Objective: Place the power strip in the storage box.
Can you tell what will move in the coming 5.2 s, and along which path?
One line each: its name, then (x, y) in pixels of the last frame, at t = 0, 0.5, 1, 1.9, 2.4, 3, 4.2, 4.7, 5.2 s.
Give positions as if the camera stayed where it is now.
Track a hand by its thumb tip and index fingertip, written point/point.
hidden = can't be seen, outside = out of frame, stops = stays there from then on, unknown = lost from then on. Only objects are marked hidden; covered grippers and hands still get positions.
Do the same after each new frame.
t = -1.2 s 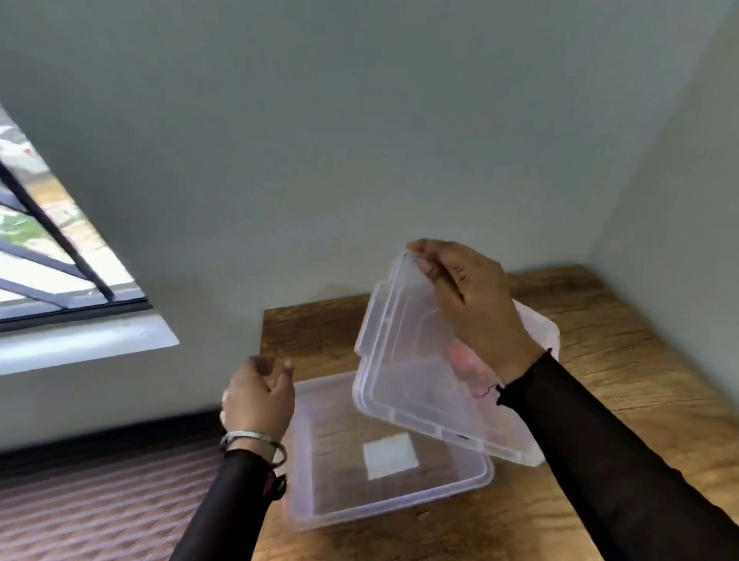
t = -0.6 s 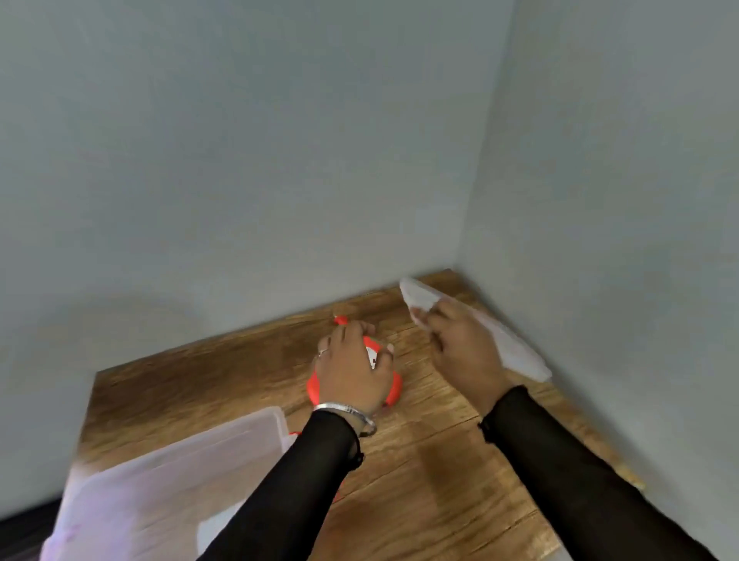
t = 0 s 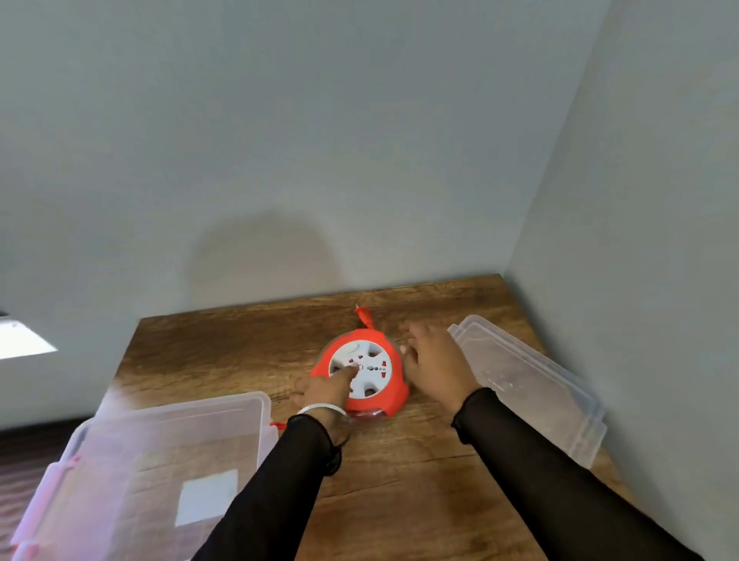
clear plastic lid: (529, 387) (529, 387) (529, 387) (529, 387) (529, 387) (529, 387) (419, 320) (209, 345) (235, 452)
red and white round power strip: (361, 370) (353, 328) (139, 430) (161, 507) (158, 510) (171, 505) (172, 493) stops
left hand: (358, 364)/(310, 382) (340, 307)/(294, 317) (107, 423)/(97, 406) (61, 466)/(81, 431) (63, 506)/(64, 495) (100, 495)/(109, 485) (386, 377)/(336, 280) outside (43, 447)/(33, 466)
right hand: (407, 344)/(403, 326) (382, 299)/(382, 303) (196, 382)/(202, 364) (134, 455)/(122, 452) (127, 455)/(114, 449) (138, 468)/(122, 463) (445, 354)/(441, 353) (159, 292)/(212, 277) (234, 431)/(250, 432)

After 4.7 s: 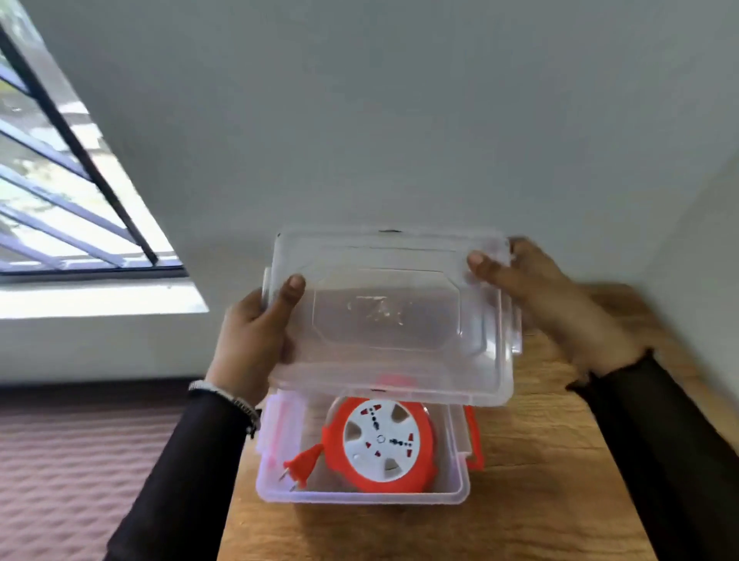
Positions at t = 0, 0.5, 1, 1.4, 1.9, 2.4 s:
clear plastic lid: (390, 315) (377, 419) (374, 427) (370, 429) (369, 426) (370, 370)
red and white round power strip: (380, 441) (380, 441) (380, 441) (380, 441) (380, 441) (379, 379)
clear storage box with red latches: (367, 445) (367, 445) (367, 445) (367, 445) (364, 441) (367, 382)
left hand: (295, 275)/(286, 317) (289, 377)/(268, 394) (278, 391)/(259, 373) (307, 398)/(279, 359) (291, 404)/(274, 403) (290, 350)/(289, 343)
right hand: (474, 249)/(477, 245) (441, 388)/(449, 392) (443, 394)/(450, 369) (428, 399)/(442, 358) (440, 400)/(464, 371) (439, 353)/(434, 328)

